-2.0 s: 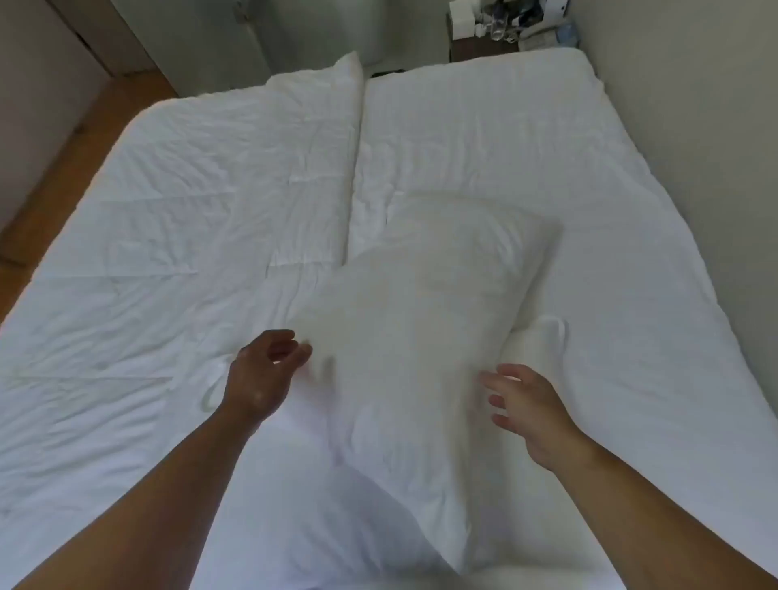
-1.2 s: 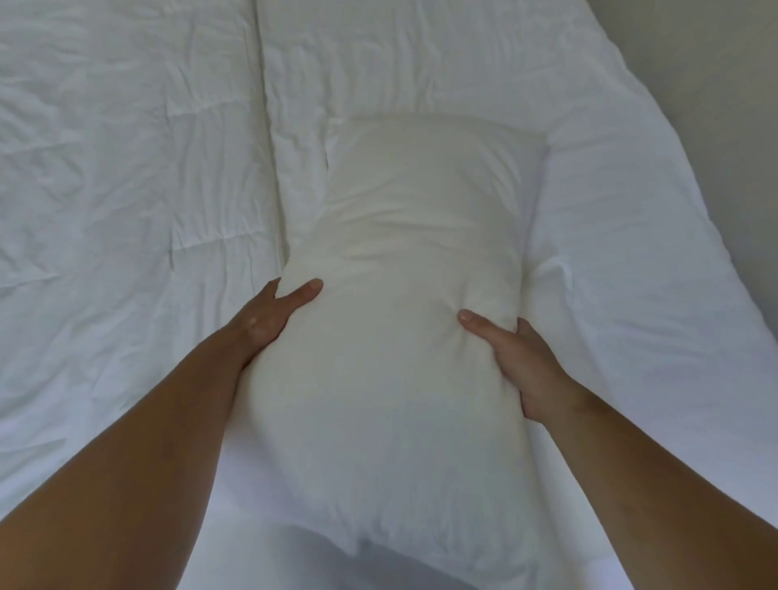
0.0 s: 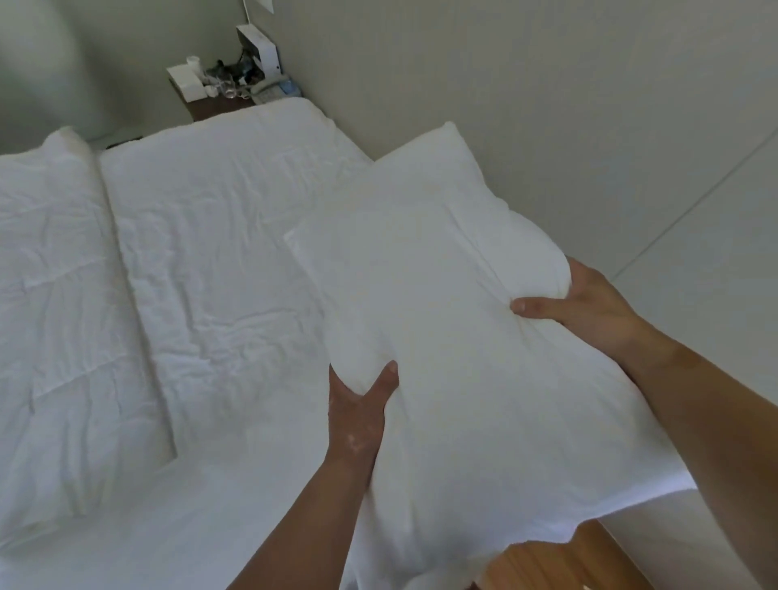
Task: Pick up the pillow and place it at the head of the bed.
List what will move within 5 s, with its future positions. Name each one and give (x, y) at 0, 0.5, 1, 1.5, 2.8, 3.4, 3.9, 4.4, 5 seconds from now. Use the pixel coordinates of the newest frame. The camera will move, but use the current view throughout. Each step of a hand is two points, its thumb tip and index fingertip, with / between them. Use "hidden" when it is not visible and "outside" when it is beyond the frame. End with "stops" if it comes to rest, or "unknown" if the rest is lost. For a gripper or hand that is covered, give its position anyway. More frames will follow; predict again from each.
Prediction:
white pillow: (468, 353) (534, 354) (521, 354) (534, 365) (555, 293) (531, 287) (534, 286) (537, 299) (544, 301)
left hand: (400, 361)/(361, 336) (517, 381)/(465, 364) (504, 399)/(477, 388) (539, 302)/(558, 266) (530, 207)/(528, 194) (499, 201)/(506, 185) (499, 194)/(502, 183) (497, 199)/(520, 176) (465, 295)/(454, 258)
right hand: (515, 308)/(523, 261) (573, 322)/(566, 287) (584, 360)/(579, 325) (577, 365)/(574, 323) (676, 326)/(688, 329) (659, 325)/(671, 319) (678, 321)/(685, 322) (664, 326)/(681, 323) (599, 363)/(606, 333)

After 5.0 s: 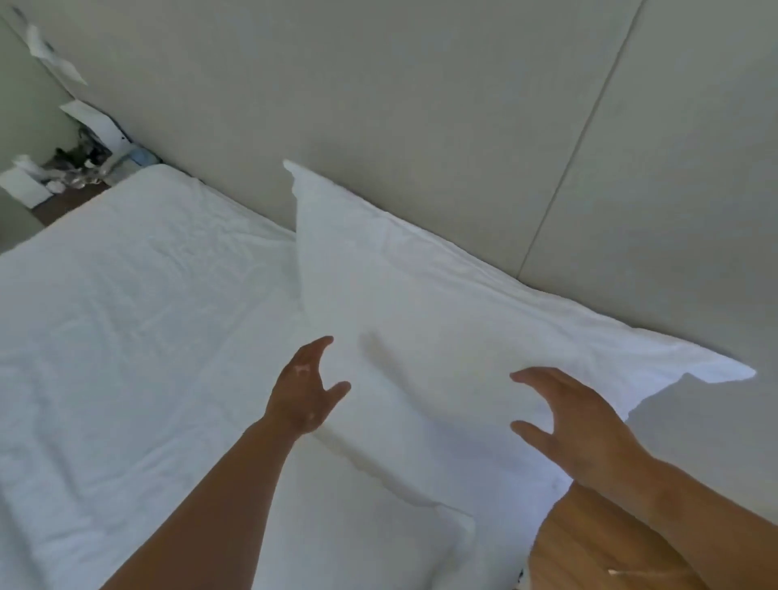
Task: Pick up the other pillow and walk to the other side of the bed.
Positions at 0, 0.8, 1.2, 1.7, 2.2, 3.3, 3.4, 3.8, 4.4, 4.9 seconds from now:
white pillow with open-ended case: (340, 535) (340, 535) (340, 535) outside outside outside outside outside hidden hidden
left hand: (348, 384)/(325, 339) outside outside outside outside unknown
right hand: (511, 427)/(509, 380) outside outside outside outside unknown

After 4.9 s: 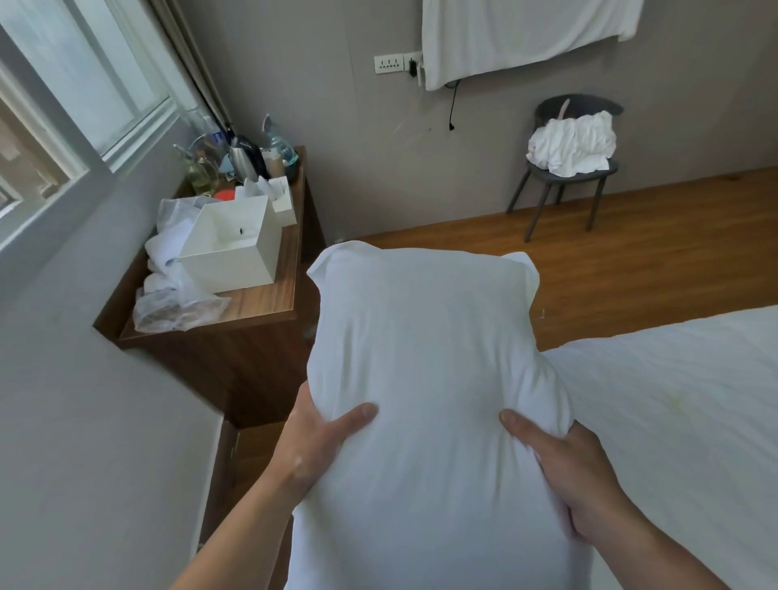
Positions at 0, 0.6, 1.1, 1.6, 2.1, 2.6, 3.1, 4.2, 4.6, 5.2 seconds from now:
white pillow with open-ended case: (435, 420) (397, 239) (452, 169) (532, 134) (621, 111) (749, 90) outside outside outside outside
left hand: (378, 407)/(338, 368) (365, 213)/(348, 211) (430, 146)/(413, 146) (518, 112)/(509, 118) (607, 103)/(610, 93) (736, 76)/(732, 72) outside outside outside outside
right hand: (501, 416)/(514, 410) (434, 235)/(448, 238) (484, 168)/(495, 170) (562, 135)/(575, 148) (646, 119)/(657, 124) (774, 105)/outside outside outside outside outside

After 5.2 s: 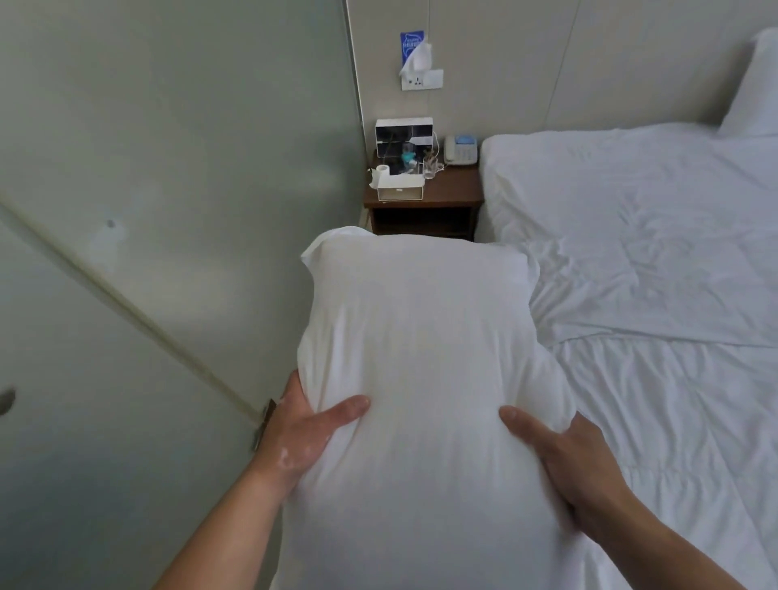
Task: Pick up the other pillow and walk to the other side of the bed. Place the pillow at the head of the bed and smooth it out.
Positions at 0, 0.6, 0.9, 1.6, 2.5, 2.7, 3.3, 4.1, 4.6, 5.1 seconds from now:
white pillow with open-ended case: (432, 414) (422, 211) (446, 159) (486, 104) (565, 86) (582, 81) (595, 93) (577, 126) (568, 132) (565, 132)
left hand: (371, 404)/(332, 362) (383, 187)/(367, 186) (414, 136)/(394, 145) (463, 87)/(457, 89) (547, 74)/(545, 73) (570, 62)/(567, 66) (601, 65)/(605, 74) (577, 100)/(572, 114) (547, 116)/(546, 128) (540, 118)/(536, 128)
right hand: (504, 415)/(515, 408) (464, 211)/(477, 218) (482, 157)/(494, 165) (515, 106)/(526, 112) (591, 88)/(602, 95) (608, 82)/(618, 89) (612, 98)/(616, 107) (614, 110)/(641, 111) (604, 113)/(600, 112) (602, 121)/(602, 123)

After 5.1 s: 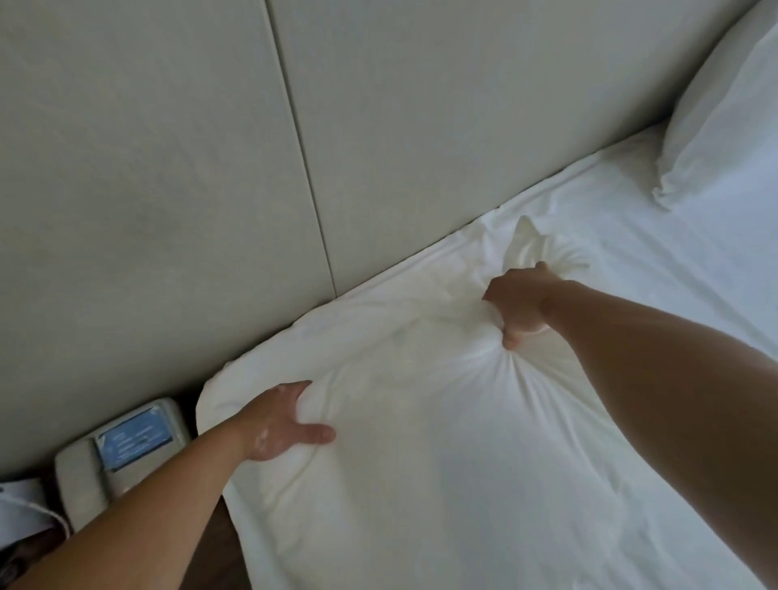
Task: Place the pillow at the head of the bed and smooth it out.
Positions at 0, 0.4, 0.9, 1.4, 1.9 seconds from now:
white pillow with open-ended case: (438, 450) (408, 384) (372, 315) (368, 305) (366, 310)
left hand: (342, 438)/(332, 398) (299, 397)/(283, 358) (270, 322)/(231, 244) (216, 296)/(187, 276) (219, 294)/(181, 277)
right hand: (508, 349)/(494, 319) (521, 270)/(518, 239) (528, 224)/(487, 147) (528, 161)/(526, 131) (530, 166)/(504, 126)

